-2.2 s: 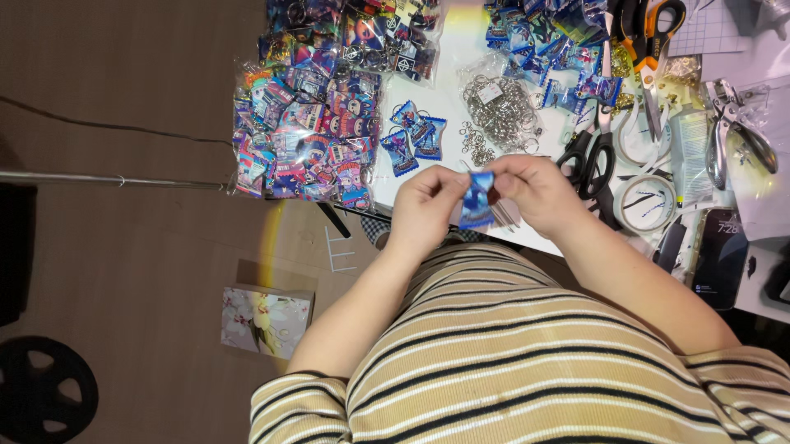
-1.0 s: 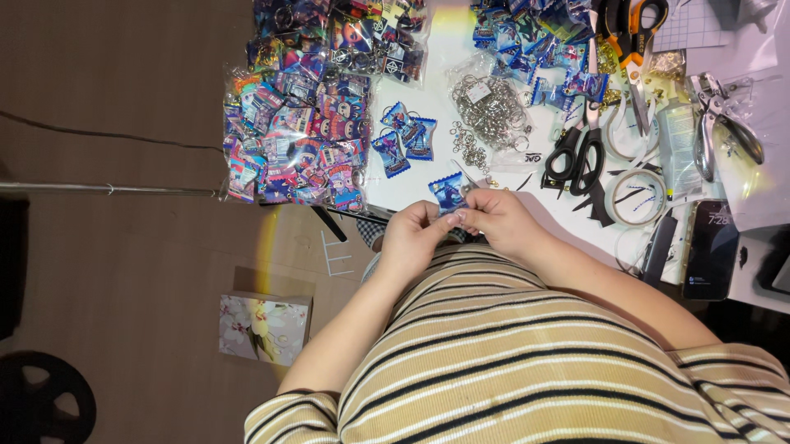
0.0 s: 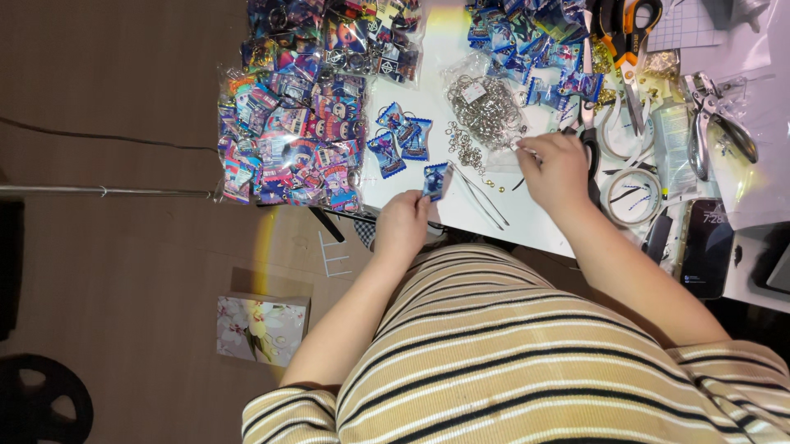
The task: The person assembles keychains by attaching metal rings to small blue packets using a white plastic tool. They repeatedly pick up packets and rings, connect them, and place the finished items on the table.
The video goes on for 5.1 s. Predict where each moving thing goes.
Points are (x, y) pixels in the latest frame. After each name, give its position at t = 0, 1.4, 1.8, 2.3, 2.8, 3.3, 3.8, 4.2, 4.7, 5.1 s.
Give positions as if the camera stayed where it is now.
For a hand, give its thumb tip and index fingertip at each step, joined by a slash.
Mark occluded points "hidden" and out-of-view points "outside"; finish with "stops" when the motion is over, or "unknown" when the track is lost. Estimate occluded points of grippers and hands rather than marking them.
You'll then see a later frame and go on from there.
small blue packet: (436, 181) (420, 174) stops
metal key ring with chain: hidden (476, 179) (473, 187) (479, 198) (481, 193) (467, 182) (514, 166) (521, 163) (514, 154) (518, 155)
left hand: (425, 197)/(424, 199) (466, 187)/(466, 171) (465, 185)/(465, 173) (470, 195)/(475, 179) (473, 196)/(474, 191) (460, 188)/(453, 167) (443, 150)/(443, 147) (448, 146)/(445, 146) (462, 151)/(456, 149) (459, 148)/(456, 135)
right hand: (520, 153)/(521, 147) (474, 178)/(471, 173) (472, 184)/(466, 171) (477, 199)/(465, 163) (483, 198)/(472, 178) (473, 189)/(471, 182) (501, 172)/(493, 161) (505, 170)/(501, 159) (502, 160)/(498, 151) (502, 158)/(500, 149)

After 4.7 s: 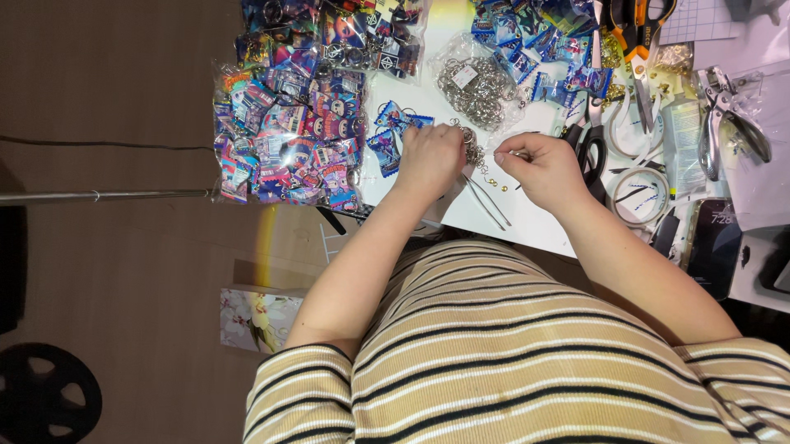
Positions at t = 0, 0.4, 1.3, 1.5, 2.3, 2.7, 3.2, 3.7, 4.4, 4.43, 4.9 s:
metal key ring with chain: (516, 153) (520, 155) (497, 154) (496, 153) (533, 149) (529, 152) (522, 151) (516, 150) (510, 148) (511, 148) (523, 151)
left hand: (463, 149)/(456, 146) (459, 146)/(456, 132) (469, 157)/(472, 138) (467, 154)/(471, 141) (480, 156)/(479, 156) (477, 151)/(479, 148) (472, 144)/(473, 144) (477, 139)/(469, 144) (459, 134)/(463, 137) (459, 136)/(462, 139) (487, 151)/(489, 152)
right hand: (503, 160)/(499, 150) (504, 158)/(502, 148) (487, 157)/(486, 149) (489, 158)/(485, 151) (520, 151)/(520, 143) (517, 154)/(515, 146) (510, 156)/(509, 148) (504, 155)/(504, 149) (498, 155)/(497, 147) (500, 154)/(499, 146) (515, 156)/(513, 148)

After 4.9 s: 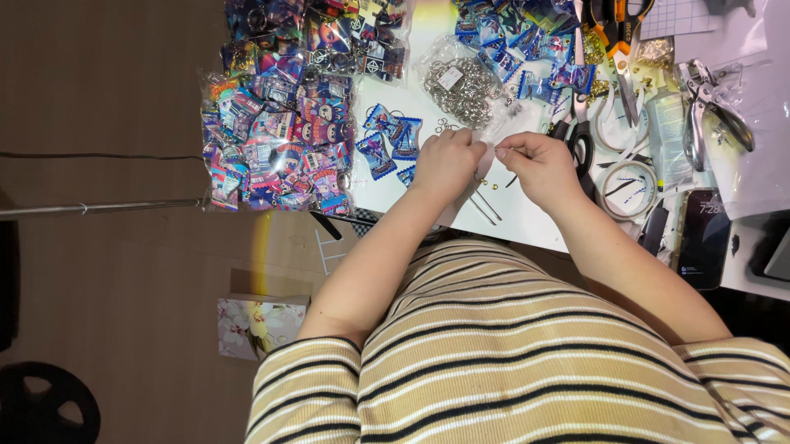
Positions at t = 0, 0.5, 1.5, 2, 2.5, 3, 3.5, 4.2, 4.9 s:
metal key ring with chain: (510, 149) (511, 151) (472, 175) (481, 178) (486, 185) (474, 191) (468, 205) (472, 196) (470, 193)
small metal jump ring: hidden hidden (467, 162) (474, 170) (471, 184) (469, 187) (465, 205) (475, 195) (472, 190)
left hand: (474, 150)/(476, 151) (481, 154)/(479, 154) (460, 155)/(465, 155) (469, 171)/(473, 173) (464, 191)/(467, 186) (468, 188)/(472, 186) (464, 209)/(469, 207) (466, 199)/(468, 196) (467, 190)/(470, 189)
right hand: (501, 154)/(500, 146) (503, 154)/(502, 145) (466, 164)/(468, 163) (478, 166)/(480, 171) (474, 186)/(475, 186) (470, 189)/(474, 192) (469, 200)/(470, 201) (478, 193)/(480, 194) (477, 206)/(474, 202)

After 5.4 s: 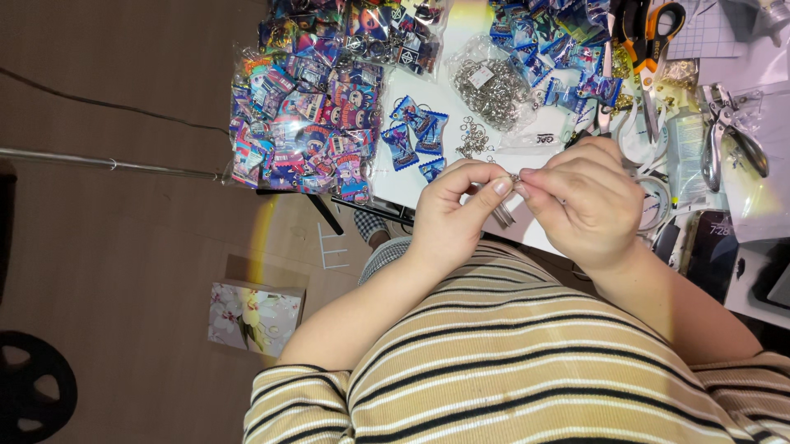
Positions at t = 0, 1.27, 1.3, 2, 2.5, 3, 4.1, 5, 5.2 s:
small blue packet: (432, 170) (432, 170) (432, 170) (432, 170) (432, 170) (432, 170) (443, 173) (491, 180) (492, 180)
metal key ring with chain: (512, 180) (498, 212) (498, 212) (499, 186) (500, 193) (505, 204) (525, 173) stops
small metal jump ring: (516, 178) (514, 199) (514, 198) (500, 183) (501, 188) (505, 195) (493, 177) stops
left hand: (509, 181)/(509, 179) (508, 198)/(515, 197) (508, 199)/(515, 199) (498, 191)/(500, 184) (495, 197)/(492, 195) (503, 200)/(496, 208) (443, 186)/(444, 162) (476, 190)/(491, 165) (478, 190)/(493, 167)
right hand: (522, 178)/(522, 176) (527, 198)/(516, 190) (526, 198)/(516, 190) (506, 186)/(507, 188) (513, 191)/(509, 195) (515, 202)/(509, 206) (501, 179)/(499, 170) (505, 176)/(505, 173) (506, 178)/(506, 173)

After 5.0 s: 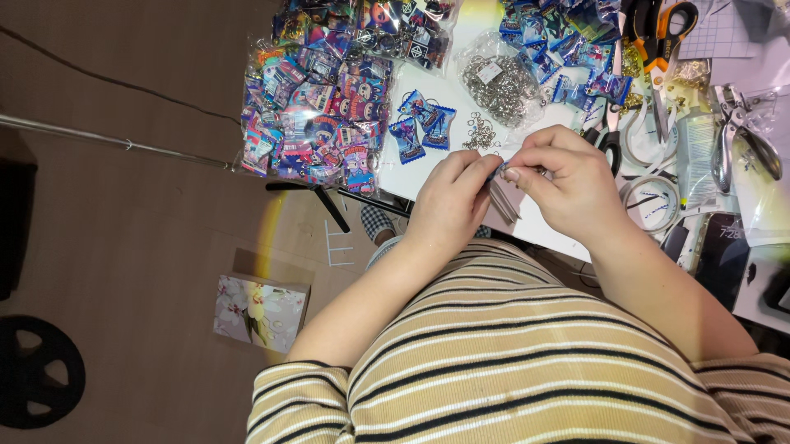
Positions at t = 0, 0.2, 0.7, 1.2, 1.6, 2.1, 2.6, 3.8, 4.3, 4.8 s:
small blue packet: (496, 173) (497, 172) (501, 162) (509, 161) (513, 165) (516, 166) (518, 215) (523, 232) (521, 232) (524, 245)
white Cricut tweezers: (500, 200) (500, 200) (500, 200) (500, 200) (500, 200) (500, 200) hidden (664, 306) (634, 329) (662, 271)
metal key ring with chain: (531, 173) (532, 173) (543, 167) hidden hidden hidden (499, 222) (512, 235) (518, 236) (502, 253)
small metal jump ring: (504, 169) (504, 170) (516, 162) hidden hidden hidden hidden (528, 227) (532, 227) (529, 233)
left hand: (482, 183)/(497, 159) (484, 183)/(498, 160) (489, 180)/(504, 162) (505, 181)/(509, 163) (512, 183)/(511, 176) (504, 190)/(512, 174) (502, 216)/(515, 207) (512, 228)/(526, 222) stops
right hand: (511, 169)/(510, 166) (512, 172)/(512, 166) (517, 164)/(520, 159) (514, 170)/(517, 169) (521, 174)/(526, 177) (530, 190)/(531, 182) (515, 203)/(511, 207) (572, 276)/(596, 253) (580, 285)/(586, 272) (553, 258)/(615, 243)

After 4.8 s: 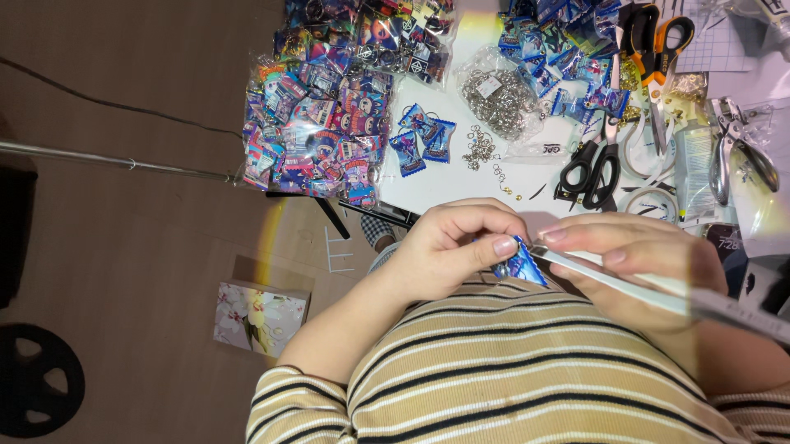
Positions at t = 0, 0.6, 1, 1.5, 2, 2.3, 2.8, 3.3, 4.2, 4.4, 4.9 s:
small blue packet: (523, 264) (519, 278) (519, 286) (523, 294) (534, 296) (536, 295) (535, 301) (544, 289) (528, 301) (530, 307) (547, 314)
white Cricut tweezers: (660, 294) (659, 278) (661, 318) (662, 333) (673, 324) (673, 346) (673, 346) (651, 359) (659, 379) (662, 382) (684, 259)
metal key ring with chain: (501, 269) (492, 287) (493, 294) (497, 298) (506, 298) (506, 297) (504, 303) (522, 302) (523, 322) (523, 326) (529, 328)
small metal jump ring: (528, 249) (528, 269) (531, 279) (536, 286) (548, 287) (549, 285) (550, 293) (550, 295) (552, 299) (552, 303) hidden
left hand: (512, 245)/(524, 240) (517, 268)/(532, 261) (522, 277)/(535, 272) (526, 285)/(543, 277) (537, 283)/(552, 276) (537, 282)/(553, 276) (536, 289)/(554, 281) (546, 280)/(546, 268) (546, 306)/(549, 291) (540, 306)/(550, 295) (548, 306)/(555, 293)
right hand: (552, 274)/(613, 261) (565, 289)/(595, 252) (555, 305)/(549, 274) (563, 307)/(555, 280) (574, 306)/(567, 278) (573, 308)/(571, 280) (573, 312)/(571, 286) (559, 297)/(568, 280) (570, 329)/(578, 301) (573, 334)/(575, 303) (581, 295)/(570, 283)

